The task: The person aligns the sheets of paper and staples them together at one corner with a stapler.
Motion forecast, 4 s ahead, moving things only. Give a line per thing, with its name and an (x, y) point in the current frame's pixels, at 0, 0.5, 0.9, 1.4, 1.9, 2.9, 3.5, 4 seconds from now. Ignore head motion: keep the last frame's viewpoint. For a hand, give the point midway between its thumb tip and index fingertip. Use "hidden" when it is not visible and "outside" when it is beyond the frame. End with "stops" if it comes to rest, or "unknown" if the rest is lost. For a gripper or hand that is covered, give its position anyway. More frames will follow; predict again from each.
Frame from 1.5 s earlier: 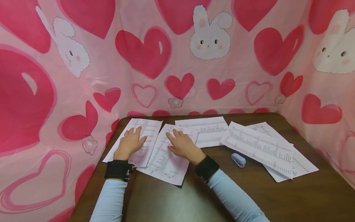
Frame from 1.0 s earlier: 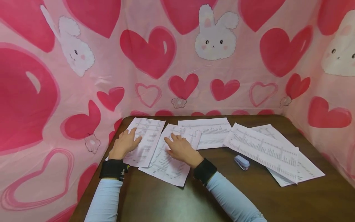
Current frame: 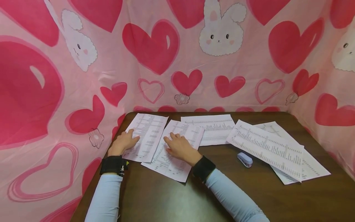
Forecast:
left hand: (132, 135) (130, 137) (130, 139) (127, 142) (122, 142) (121, 145) stops
right hand: (162, 145) (161, 147) (161, 148) (161, 150) (159, 148) (154, 145) (152, 150) (153, 149)

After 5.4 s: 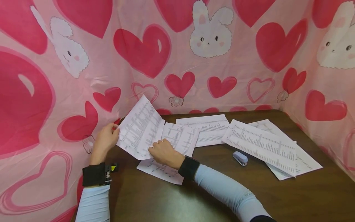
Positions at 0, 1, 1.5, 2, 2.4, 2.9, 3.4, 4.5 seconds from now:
printed sheet of paper: (141, 128) (150, 131) (154, 135) (158, 136) (162, 137) (168, 128) (173, 120) (179, 123)
left hand: (114, 129) (121, 122) (128, 122) (133, 121) (137, 123) (132, 126) (131, 125) (135, 111)
right hand: (150, 153) (153, 129) (147, 113) (146, 115) (150, 116) (165, 111) (172, 102) (197, 109)

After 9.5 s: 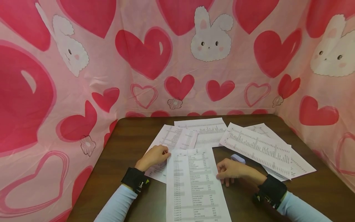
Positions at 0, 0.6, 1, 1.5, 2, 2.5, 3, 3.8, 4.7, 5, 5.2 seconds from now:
left hand: (166, 157) (164, 157) (159, 154) (156, 148) (151, 143) (144, 141) (141, 137) (139, 139) (141, 152) (141, 154) (142, 156)
right hand: (216, 180) (217, 180) (217, 172) (211, 161) (207, 149) (201, 136) (199, 127) (198, 126) (194, 126) (195, 128) (195, 129)

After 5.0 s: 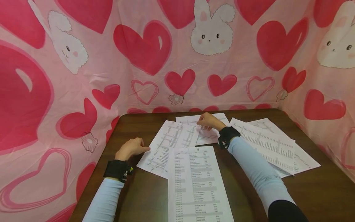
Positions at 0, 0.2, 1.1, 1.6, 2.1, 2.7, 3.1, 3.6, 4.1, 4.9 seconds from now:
printed sheet of paper: (170, 147) (170, 147) (170, 147) (170, 146) (170, 146) (171, 145) (171, 143) (169, 133) (169, 128) (170, 119)
left hand: (142, 150) (144, 153) (144, 155) (144, 153) (144, 152) (144, 152) (143, 148) (138, 133) (138, 127) (138, 117)
right hand: (196, 124) (197, 125) (197, 128) (197, 129) (197, 130) (199, 130) (201, 127) (200, 122) (201, 120) (202, 116)

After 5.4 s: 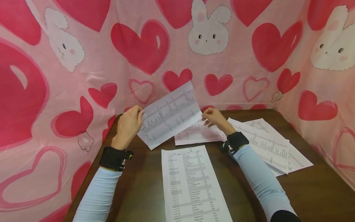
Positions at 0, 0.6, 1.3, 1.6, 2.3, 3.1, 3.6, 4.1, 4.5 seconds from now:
printed sheet of paper: (169, 115) (173, 114) (172, 115) (171, 116) (172, 119) (177, 122) (180, 122) (182, 122) (185, 121)
left hand: (139, 112) (144, 108) (147, 106) (148, 106) (151, 106) (157, 107) (159, 107) (159, 110) (146, 106)
right hand: (201, 115) (207, 111) (206, 102) (199, 96) (189, 91) (178, 99) (180, 101) (181, 102) (183, 100)

